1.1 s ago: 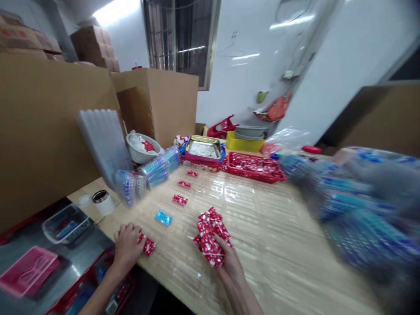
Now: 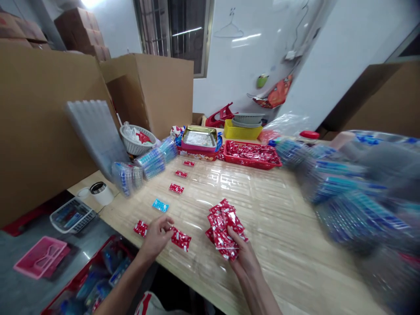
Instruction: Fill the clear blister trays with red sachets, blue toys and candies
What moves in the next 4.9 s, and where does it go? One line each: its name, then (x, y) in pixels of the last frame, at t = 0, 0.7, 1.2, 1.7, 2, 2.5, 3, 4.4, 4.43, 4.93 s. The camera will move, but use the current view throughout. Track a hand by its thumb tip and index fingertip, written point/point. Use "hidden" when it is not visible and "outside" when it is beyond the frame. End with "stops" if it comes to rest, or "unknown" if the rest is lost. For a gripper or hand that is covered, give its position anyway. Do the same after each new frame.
bunch of red sachets: (225, 228) (219, 237) (232, 232) (231, 230) (231, 226) (249, 223) (249, 222) (246, 210) (247, 210) (250, 210)
red sachet: (180, 238) (189, 253) (189, 253) (189, 253) (189, 253) (189, 253) (189, 253) hidden hidden hidden
red sachet: hidden hidden (191, 211) (192, 219) stops
red sachet: hidden hidden hidden hidden hidden (203, 198) (212, 198) (207, 200) stops
left hand: (172, 230)/(174, 223) (213, 218)/(214, 216) (187, 205)/(187, 203) (198, 216)/(199, 220) (219, 236)/(219, 243) (199, 198)/(197, 198) (216, 194)/(217, 195) (237, 191)/(234, 193) (240, 195)/(237, 195) (221, 170)/(221, 172)
right hand: (225, 227)/(226, 223) (219, 232)/(216, 225) (235, 229)/(234, 225) (234, 228)/(232, 225) (233, 226)/(231, 224) (252, 221)/(251, 219) (252, 221)/(251, 217) (250, 206)/(245, 204) (249, 206)/(244, 203) (250, 218)/(254, 211)

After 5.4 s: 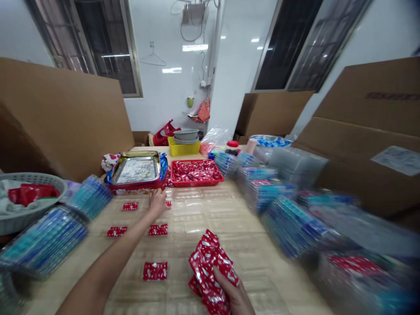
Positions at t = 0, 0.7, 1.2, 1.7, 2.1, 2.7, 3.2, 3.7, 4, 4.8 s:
bunch of red sachets: (212, 270) (225, 271) (232, 269) (239, 268) (242, 283) (255, 299) (260, 312) outside outside outside
red sachet: hidden (200, 253) (194, 198) (196, 200) (193, 200) stops
red sachet: hidden hidden hidden hidden (217, 234) (197, 223) (194, 225) stops
red sachet: hidden hidden hidden hidden hidden hidden (230, 281) (210, 267) (208, 276) (208, 276)
left hand: (168, 201)/(171, 202) (219, 246)/(218, 250) (199, 199)/(202, 201) (208, 205)/(211, 207) (220, 232)/(217, 233) (201, 228)/(204, 229) (233, 273)/(220, 271) (210, 263)/(218, 268) (230, 264)/(232, 273) (208, 314)/outside
right hand: (214, 266)/(210, 260) (229, 266)/(220, 258) unknown

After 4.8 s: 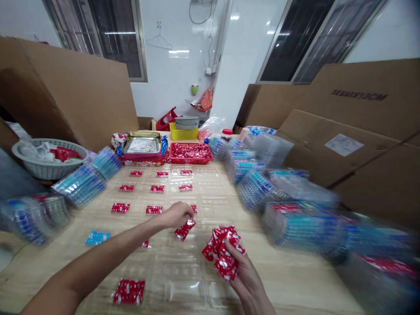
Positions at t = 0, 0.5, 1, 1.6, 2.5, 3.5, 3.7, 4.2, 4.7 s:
bunch of red sachets: (224, 250) (224, 253) (230, 259) (237, 263) (282, 271) (284, 251) (280, 250) (259, 245) (257, 239)
red sachet: hidden hidden (185, 268) (190, 291) (188, 291) (188, 291) (188, 291) hidden hidden
red sachet: hidden hidden hidden hidden hidden (239, 242) (231, 238) stops
left hand: (187, 219)/(190, 223) (205, 238)/(204, 247) (177, 264)/(176, 274) (193, 284)/(188, 288) (231, 283)/(233, 296) (232, 244)/(230, 246) (222, 236)/(223, 239) (242, 233)/(243, 235) (223, 212)/(225, 215)
right hand: (222, 241)/(222, 232) (223, 243)/(222, 238) (225, 249)/(224, 241) (234, 250)/(229, 245) (279, 258)/(276, 252) (285, 246)/(280, 243) (280, 245)/(276, 241) (259, 241)/(256, 238) (256, 233)/(251, 230)

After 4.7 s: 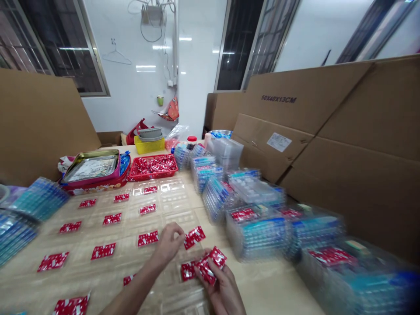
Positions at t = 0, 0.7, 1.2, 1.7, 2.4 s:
bunch of red sachets: (211, 264) (206, 248) (202, 243) hidden hidden
red sachet: (194, 237) (192, 225) (192, 225) (192, 225) hidden
red sachet: hidden hidden (194, 227) (180, 200) (180, 202)
red sachet: hidden hidden hidden (201, 225) (174, 182)
left hand: (181, 235)/(183, 238) (202, 237)/(200, 236) (187, 223)/(189, 223) (177, 196)/(179, 198) (161, 215)/(163, 208)
right hand: (208, 258)/(208, 252) (208, 236)/(206, 236) (206, 236)/(203, 233) (200, 222)/(198, 218) (178, 182)/(172, 181)

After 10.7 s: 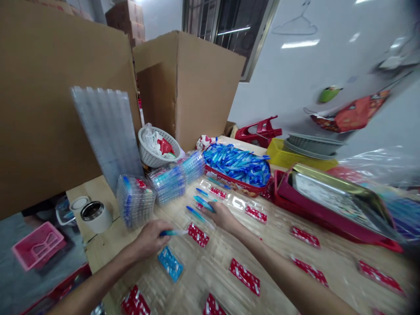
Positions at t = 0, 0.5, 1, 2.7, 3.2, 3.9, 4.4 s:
handful of blue toys: (205, 204) (199, 239) (145, 271) hidden hidden hidden hidden
handful of blue toys: hidden hidden hidden (258, 166) (259, 165) (260, 243) (268, 257)
blue toy: (172, 233) (179, 237) (176, 236) stops
left hand: (169, 238)/(174, 238) (167, 240)/(177, 236) (122, 251)/(129, 248) unknown
right hand: (201, 208)/(205, 214) (195, 248)/(199, 258) (154, 285)/(147, 275) (248, 169)/(253, 168) (255, 167)/(257, 167) (260, 250)/(247, 229) (272, 275)/(257, 249)

